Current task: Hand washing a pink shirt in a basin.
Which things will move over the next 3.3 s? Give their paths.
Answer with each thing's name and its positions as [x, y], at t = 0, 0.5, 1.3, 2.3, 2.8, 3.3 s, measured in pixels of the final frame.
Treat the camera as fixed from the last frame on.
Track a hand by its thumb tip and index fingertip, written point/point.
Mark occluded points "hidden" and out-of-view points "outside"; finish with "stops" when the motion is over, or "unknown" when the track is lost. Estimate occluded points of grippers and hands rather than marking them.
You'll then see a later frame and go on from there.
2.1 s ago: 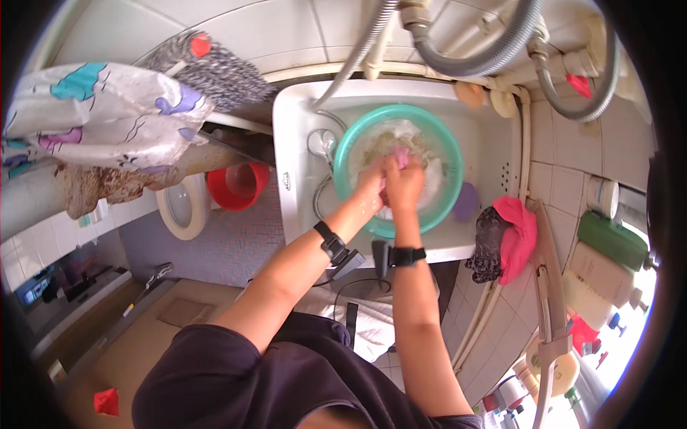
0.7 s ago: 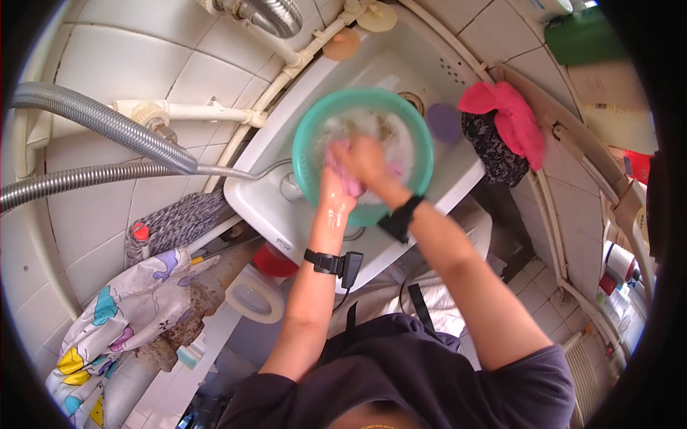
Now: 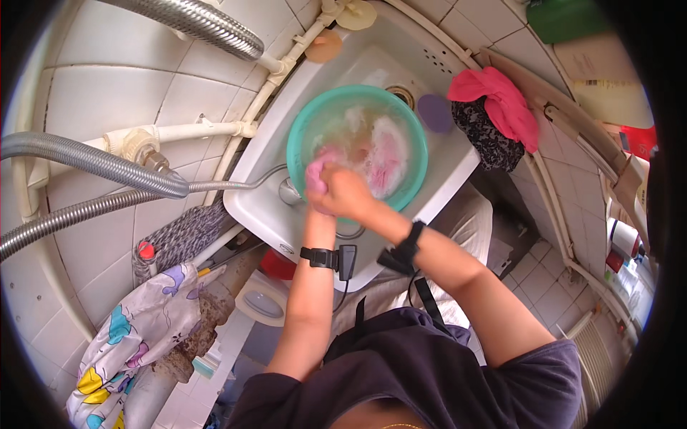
dusty pink garment: [320, 172] [362, 155] [345, 166] [350, 144] [347, 210] [345, 217]
left hand: [322, 152]/[337, 143] [316, 155]/[330, 153] [329, 151]/[344, 144] [324, 167]/[332, 171] [335, 166]/[344, 166] [331, 201]/[356, 193]
right hand: [317, 188]/[330, 181] [331, 141]/[340, 138] [329, 151]/[335, 148] [360, 139]/[364, 122] [354, 213]/[352, 201] [361, 161]/[337, 163]

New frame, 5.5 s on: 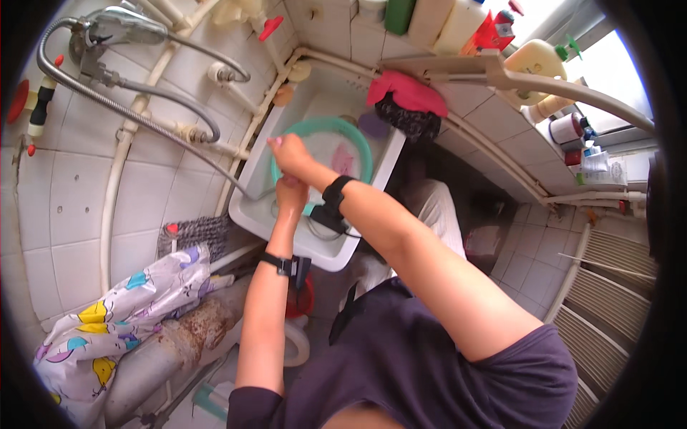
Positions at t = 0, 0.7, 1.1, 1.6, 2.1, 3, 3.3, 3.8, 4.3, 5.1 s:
dusty pink garment: [284, 163] [400, 119] stops
light pink garment: [343, 160] [343, 160] [343, 160] [339, 170] [301, 163] [307, 177] [330, 170] [325, 173] [306, 180] [328, 163]
left hand: [314, 171]/[312, 177] [380, 132]/[374, 120] [332, 176]/[317, 161] [340, 164]/[344, 168] [319, 169]/[318, 160] [304, 175]/[314, 177] [324, 166]/[331, 162] [303, 173]/[317, 168] [302, 175]/[311, 167] [305, 171]/[310, 178]
right hand: [278, 137]/[287, 153] [423, 143]/[419, 127] [425, 151]/[421, 134] [372, 163]/[369, 154] [336, 173]/[330, 155] [312, 191]/[316, 183] [317, 161]/[325, 166] [332, 144]/[343, 155] [302, 194]/[314, 195] [336, 154]/[344, 156]

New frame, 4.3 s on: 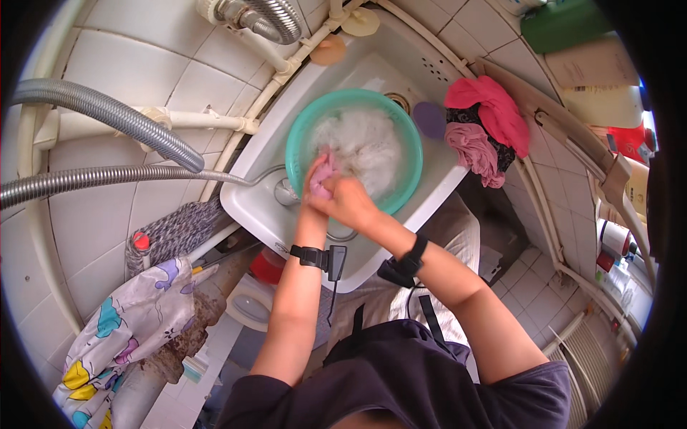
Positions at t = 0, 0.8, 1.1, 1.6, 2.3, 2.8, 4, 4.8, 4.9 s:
light pink garment: [322, 178] [353, 152] [328, 179] [319, 154] [334, 174] [324, 165] [336, 156] [340, 187] [337, 185]
left hand: [314, 155]/[327, 145] [320, 156]/[323, 158] [312, 168]/[328, 158] [328, 155]/[340, 150] [317, 157]/[327, 149] [324, 157]/[338, 155] [320, 165]/[327, 168] [325, 183]/[348, 172] [322, 185]/[359, 170]
right hand: [313, 195]/[327, 194] [364, 133]/[372, 138] [307, 204]/[314, 194] [323, 170]/[330, 174] [315, 197]/[320, 195] [326, 161]/[331, 165] [346, 166]/[355, 157] [347, 143]/[343, 147] [365, 144]/[342, 155]

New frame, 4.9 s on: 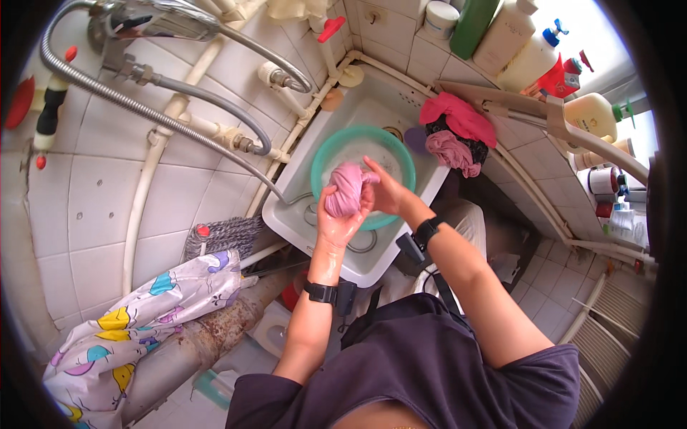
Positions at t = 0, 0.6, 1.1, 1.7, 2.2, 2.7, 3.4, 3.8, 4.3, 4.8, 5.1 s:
light pink garment: [347, 190] [335, 163] [341, 164] [341, 178] [318, 211] [323, 214] [315, 213] [303, 216] [315, 218] [317, 213] [319, 207]
teal plastic basin: [363, 177] [363, 177] [363, 177] [363, 177] [363, 177] [373, 171] [380, 178] [346, 180] [317, 296] stops
chrome shower head: [311, 214] [311, 214] [311, 214] [311, 214] [311, 214] [315, 209] [320, 200] [311, 203] [329, 203] [326, 193] [328, 185]
left hand: [335, 187]/[360, 177] [356, 166]/[356, 168] [356, 170]/[352, 179] [367, 179]/[366, 187] [335, 209]/[334, 214] [324, 207]/[327, 207] [318, 206]/[320, 205] [306, 211]/[309, 208] [320, 217]/[325, 210] [321, 209]/[326, 202] [325, 203]/[327, 197]
right hand: [362, 160]/[350, 174] [310, 145]/[312, 144] [332, 130]/[329, 140] [320, 165]/[316, 163] [382, 167]/[397, 146] [417, 159]/[422, 147] [386, 154]/[387, 131] [378, 161]/[361, 139] [354, 126]/[353, 114] [114, 7]/[171, 2] [133, 10]/outside

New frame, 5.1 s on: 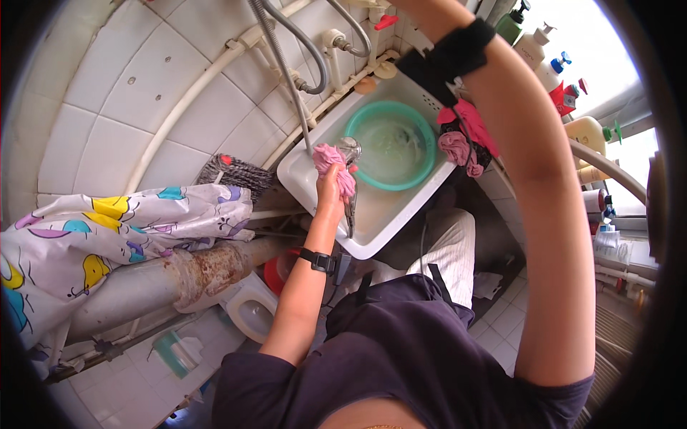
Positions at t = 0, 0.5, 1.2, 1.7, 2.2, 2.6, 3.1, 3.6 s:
light pink garment: [334, 169] [348, 164] [332, 138] [331, 151] [341, 140] [327, 145] [326, 156] [306, 163]
teal plastic basin: [389, 146] [389, 146] [398, 134] [391, 134] [388, 144] [381, 154] [373, 170] [375, 155]
chrome shower head: [348, 150] [368, 145] [349, 124] [348, 136] [360, 128] [347, 129] [344, 138] [318, 145]
left hand: [341, 166]/[343, 163] [359, 168]/[357, 160] [342, 143]/[332, 135] [343, 154]/[340, 149] [353, 149]/[341, 137] [340, 150]/[331, 139] [337, 159]/[331, 150] [318, 165]/[306, 155]
right hand: outside [383, 138]/[377, 141] [380, 185]/[375, 194] [377, 179]/[376, 184] [384, 179]/[381, 188] [404, 173]/[413, 177] [412, 182]/[410, 178] [408, 180]/[413, 179]

